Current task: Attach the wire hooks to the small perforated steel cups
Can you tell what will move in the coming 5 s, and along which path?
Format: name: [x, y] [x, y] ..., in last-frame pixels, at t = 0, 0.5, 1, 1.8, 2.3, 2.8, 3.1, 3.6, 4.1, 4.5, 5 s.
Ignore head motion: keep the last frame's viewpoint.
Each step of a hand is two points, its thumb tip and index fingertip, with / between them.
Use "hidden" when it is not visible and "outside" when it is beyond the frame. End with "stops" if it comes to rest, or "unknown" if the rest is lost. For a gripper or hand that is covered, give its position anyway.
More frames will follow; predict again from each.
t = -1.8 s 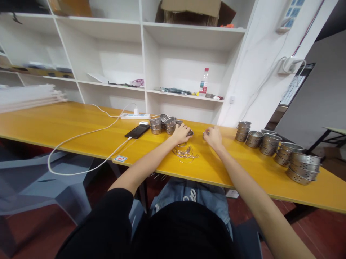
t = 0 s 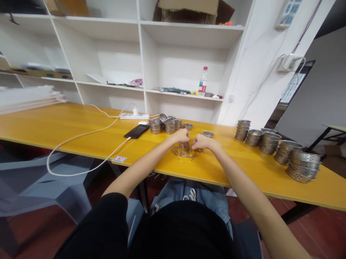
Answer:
small perforated steel cup: [208, 135] [208, 135] [208, 135] [195, 137] stops
thin wire hook: [191, 149] [199, 140] [210, 131] [199, 135] [204, 125] [199, 130] [198, 129] [198, 130] [197, 130] [197, 131] [196, 132]
left hand: [189, 143]/[189, 143] [192, 136]/[192, 137] [198, 140]/[199, 139] [199, 145]/[197, 131] [200, 146]/[197, 131] [200, 146]/[199, 130] [199, 145]/[199, 130] [199, 145]/[199, 130] [199, 145]/[199, 130] [200, 143]/[194, 133] [200, 143]/[193, 133]
right hand: [195, 150]/[196, 150] [201, 142]/[204, 143] [213, 135]/[210, 135] [198, 139]/[198, 140] [201, 126]/[203, 127] [200, 130]/[197, 131] [200, 130]/[197, 132] [202, 131]/[196, 132] [202, 132]/[195, 133] [202, 133]/[195, 132] [201, 135]/[193, 134]

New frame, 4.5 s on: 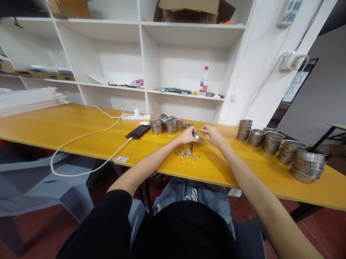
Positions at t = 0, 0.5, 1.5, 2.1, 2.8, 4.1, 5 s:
right hand: [204, 133]/[196, 132] [202, 135]/[195, 134] [200, 136]/[196, 136] [198, 136]/[196, 137] [198, 137]/[195, 135] [199, 133]/[196, 135] [196, 134]/[197, 139]

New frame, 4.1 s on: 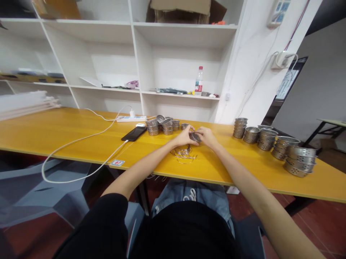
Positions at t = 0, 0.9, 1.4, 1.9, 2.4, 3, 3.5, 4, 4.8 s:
small perforated steel cup: [195, 137] [194, 138] [193, 138] [195, 136] [194, 135] [193, 136] [192, 132] [190, 121] [186, 123]
left hand: [199, 146]/[194, 131] [199, 146]/[196, 132] [199, 147]/[195, 133] [196, 144]/[196, 131] [193, 142]/[195, 133] [195, 143]/[194, 134] [194, 139]/[192, 129] [190, 126]/[190, 121] [187, 127]/[186, 119]
right hand: [196, 133]/[192, 134] [193, 134]/[194, 139] [192, 134]/[194, 141] [197, 130]/[197, 136] [198, 129]/[200, 137] [196, 133]/[195, 138] [200, 126]/[197, 132] [199, 132]/[200, 137] [198, 136]/[198, 139]

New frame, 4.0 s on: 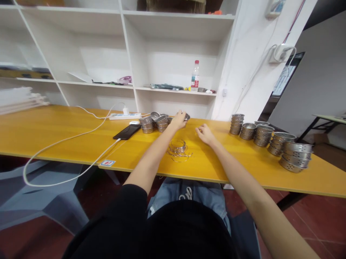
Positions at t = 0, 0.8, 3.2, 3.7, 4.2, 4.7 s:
small perforated steel cup: [291, 165] [291, 165] [191, 131] [188, 131] [183, 130] [183, 130]
small perforated steel cup: [294, 160] [294, 160] hidden [197, 133] stops
small perforated steel cup: [296, 155] [296, 155] hidden [198, 129] stops
small perforated steel cup: [298, 149] [298, 149] hidden [199, 126] stops
left hand: [186, 123]/[186, 117] [183, 124]/[182, 115] [189, 131]/[189, 124] [192, 139]/[193, 132] stops

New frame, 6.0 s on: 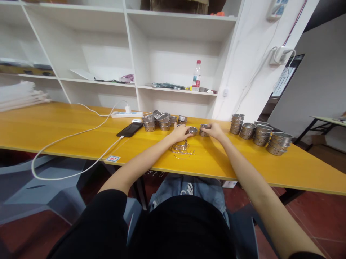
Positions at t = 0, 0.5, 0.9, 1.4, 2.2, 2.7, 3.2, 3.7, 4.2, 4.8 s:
small perforated steel cup: [205, 128] [212, 130] stops
thin wire hook: hidden hidden hidden [181, 144] [185, 137] [188, 132] [188, 131] [190, 127] [192, 126] [191, 124]
left hand: [193, 135]/[188, 134] [189, 133]/[185, 132] [187, 132]/[186, 129] [183, 133]/[185, 129] [185, 132]/[184, 128] [184, 135]/[182, 125] [182, 138]/[183, 127] [185, 138]/[190, 122] stops
right hand: [200, 129]/[208, 131] [208, 131]/[213, 131] [203, 131]/[205, 129] [184, 146]/[182, 146] [189, 139]/[187, 140] [190, 136]/[190, 134] [190, 132]/[192, 132] [188, 124]/[192, 129] [190, 124]/[192, 127] [190, 120]/[190, 123]

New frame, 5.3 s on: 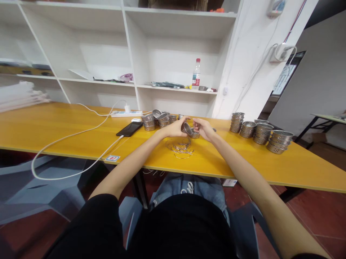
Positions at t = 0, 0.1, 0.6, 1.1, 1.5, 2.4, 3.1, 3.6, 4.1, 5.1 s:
right hand: [191, 119]/[195, 123] [191, 119]/[195, 124] [189, 122]/[197, 127] [188, 123]/[196, 128] [189, 123]/[195, 128] [190, 122]/[197, 128] [189, 122]/[196, 129] [189, 122]/[196, 129] [188, 123]/[196, 129] [186, 126]/[192, 130]

